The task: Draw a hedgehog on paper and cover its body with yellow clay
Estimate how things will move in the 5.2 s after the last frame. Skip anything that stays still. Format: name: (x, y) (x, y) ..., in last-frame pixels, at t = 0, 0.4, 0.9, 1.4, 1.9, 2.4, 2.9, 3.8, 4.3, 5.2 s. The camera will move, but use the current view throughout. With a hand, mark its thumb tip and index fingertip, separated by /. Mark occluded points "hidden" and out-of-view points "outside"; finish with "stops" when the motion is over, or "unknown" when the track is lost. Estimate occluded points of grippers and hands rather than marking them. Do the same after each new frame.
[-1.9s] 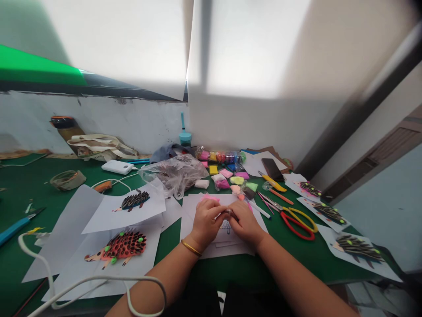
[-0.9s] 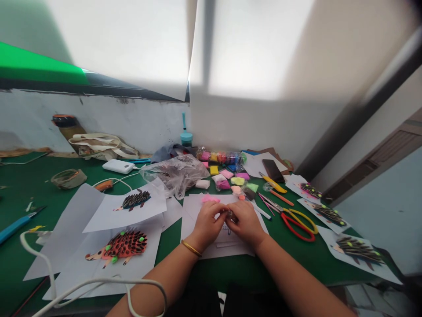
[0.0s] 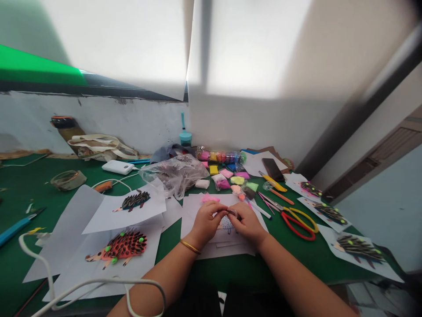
bag of brown clay: (228, 212) (229, 212) (231, 214) (232, 212) (222, 198) stops
small piece of brown clay: hidden hidden hidden (218, 205) (216, 201) (225, 214) (226, 216) (223, 209) (223, 211) (226, 214)
left hand: (226, 212)/(228, 209) (226, 211)/(228, 207) (225, 210)/(225, 207) (220, 205)/(222, 210) (219, 201)/(219, 201) (225, 209)/(226, 220) (229, 216)/(228, 222) (226, 213)/(225, 206) (224, 210)/(226, 212) (226, 214)/(227, 218)
right hand: (229, 215)/(232, 222) (227, 216)/(222, 207) (228, 215)/(224, 211) (228, 211)/(225, 210) (225, 197)/(219, 183) (228, 218)/(225, 215) (231, 220)/(228, 221) (242, 205)/(238, 202) (239, 212)/(232, 208) (236, 217)/(229, 212)

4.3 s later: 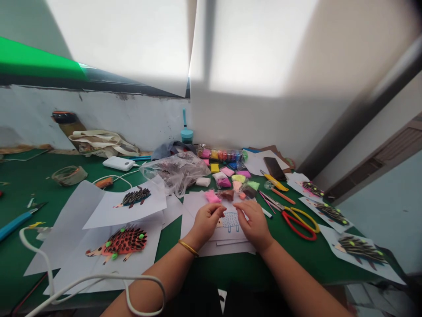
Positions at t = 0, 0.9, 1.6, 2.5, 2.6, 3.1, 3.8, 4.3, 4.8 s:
small piece of brown clay: (224, 209) (227, 212) (228, 216) (204, 198) (204, 198) (202, 198) hidden hidden (222, 210)
left hand: (225, 208)/(226, 211) (227, 212)/(228, 217) (230, 216)/(224, 217) (207, 195)/(210, 201) (208, 194)/(210, 198) (204, 194)/(206, 201) (200, 199)/(203, 203) (205, 200)/(208, 200) (222, 213)/(224, 211)
right hand: (239, 211)/(233, 206) (237, 216)/(229, 210) (236, 216)/(230, 211) (234, 236)/(233, 208) (234, 236)/(232, 208) (231, 237)/(230, 208) (224, 212)/(216, 197) (234, 207)/(225, 193) (238, 217)/(231, 208)

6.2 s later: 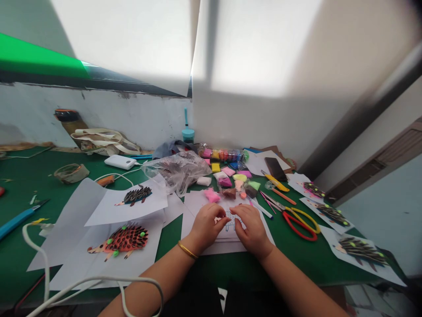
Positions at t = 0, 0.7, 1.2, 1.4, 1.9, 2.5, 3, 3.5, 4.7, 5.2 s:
left hand: (228, 217)/(224, 218) (229, 218)/(224, 220) (231, 224)/(229, 225) (229, 217)/(231, 220) (231, 220)/(229, 222) (230, 220)/(233, 213) (229, 219)/(230, 206) stops
right hand: (238, 219)/(230, 211) (235, 221)/(229, 211) (231, 224)/(227, 217) (232, 223)/(228, 214) (232, 224)/(228, 213) (232, 223)/(229, 211) stops

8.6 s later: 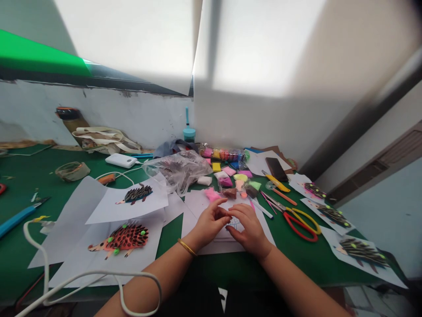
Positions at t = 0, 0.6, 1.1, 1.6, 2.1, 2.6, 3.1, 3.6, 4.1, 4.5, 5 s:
left hand: (232, 220)/(228, 201) (233, 220)/(228, 202) (233, 218)/(231, 210) (232, 218)/(232, 218) (232, 217)/(229, 224) (232, 218)/(230, 221) stops
right hand: (229, 224)/(227, 214) (230, 222)/(231, 219) (233, 220)/(231, 219) (234, 219)/(231, 218) (233, 220)/(232, 219) (233, 219)/(231, 217) (234, 219)/(232, 218) (232, 220)/(230, 219) (233, 220)/(231, 220) (232, 220)/(231, 220) (235, 217)/(233, 216)

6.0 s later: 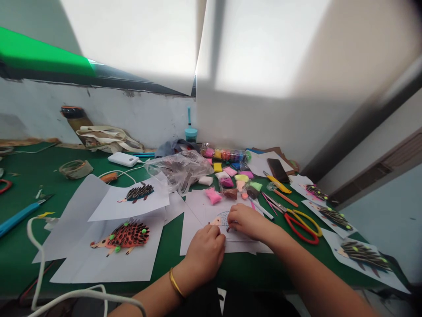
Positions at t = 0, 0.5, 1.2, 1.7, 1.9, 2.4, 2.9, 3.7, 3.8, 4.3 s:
left hand: (222, 244)/(223, 247) (222, 246)/(228, 233) (223, 246)/(228, 236) (224, 246)/(229, 235) (224, 246)/(229, 235) (223, 246)/(229, 235) (225, 247)/(231, 230) (225, 245)/(227, 234) stops
right hand: (230, 225)/(230, 226) (228, 223)/(229, 224) (234, 220)/(230, 220) (239, 231)/(228, 226) stops

